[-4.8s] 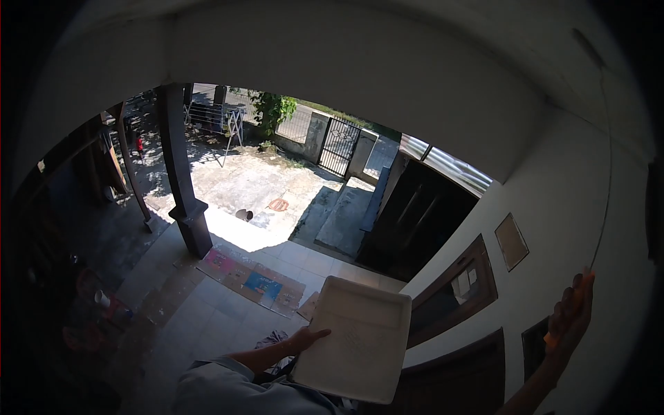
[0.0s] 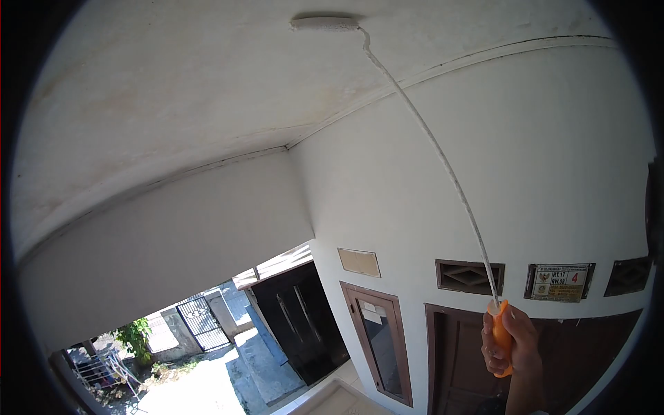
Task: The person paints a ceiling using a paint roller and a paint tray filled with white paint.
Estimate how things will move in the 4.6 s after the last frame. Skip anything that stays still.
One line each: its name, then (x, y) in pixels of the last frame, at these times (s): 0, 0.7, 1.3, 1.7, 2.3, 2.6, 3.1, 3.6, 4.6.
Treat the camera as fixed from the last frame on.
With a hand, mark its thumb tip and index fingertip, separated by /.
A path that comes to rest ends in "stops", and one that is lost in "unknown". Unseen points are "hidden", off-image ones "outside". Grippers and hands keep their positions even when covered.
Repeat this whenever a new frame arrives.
long paint roller with orange handle: (452, 176) (473, 172) (482, 170) (482, 169) (486, 166) (507, 166) (462, 183) (412, 358) outside
white paint tray: (340, 403) (339, 399) (338, 399) (338, 397) (339, 395) (341, 396) (339, 404) outside outside
left hand: (305, 414)/(308, 414) (300, 401)/(303, 401) (298, 393)/(300, 392) (295, 387)/(297, 385) (294, 377)/(295, 375) (294, 375)/(295, 373) (300, 388)/(300, 385) outside outside
right hand: (512, 304)/(490, 331) (530, 302)/(507, 329) (536, 301)/(513, 325) (538, 298)/(514, 323) (539, 294)/(518, 318) (551, 311)/(527, 333) (511, 299)/(495, 323) (494, 403)/outside outside

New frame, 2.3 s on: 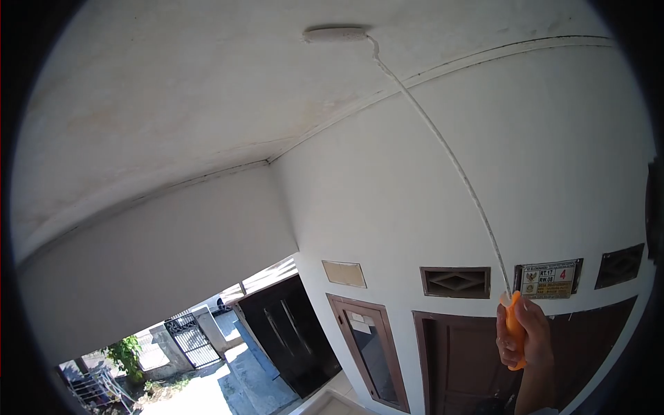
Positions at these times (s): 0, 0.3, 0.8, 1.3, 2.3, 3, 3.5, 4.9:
long paint roller with orange handle: (463, 173) (485, 172) (439, 192) (402, 365) outside outside outside outside
white paint tray: (332, 406) (334, 406) outside outside stops
left hand: (285, 390)/(287, 388) (286, 389)/(287, 386) (292, 401)/(292, 398) outside stops
right hand: (524, 295)/(504, 321) (537, 311)/(514, 334) (496, 303)/(481, 326) (489, 404)/outside outside outside (502, 408)/(516, 411) (499, 411)/(511, 412)

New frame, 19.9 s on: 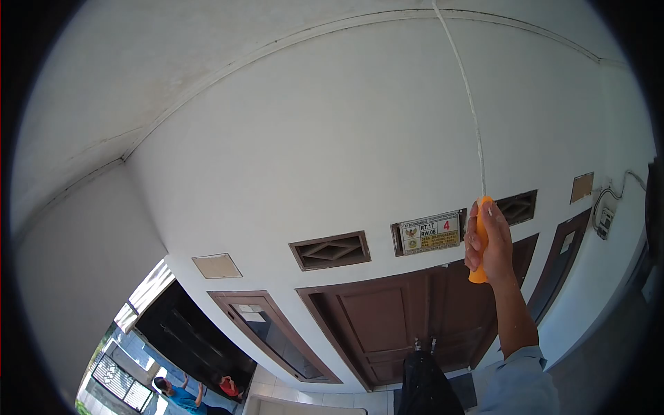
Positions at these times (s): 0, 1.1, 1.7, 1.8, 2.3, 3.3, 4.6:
long paint roller with orange handle: hidden (347, 347) (362, 409) (362, 410) (384, 397) (371, 399) (372, 400)

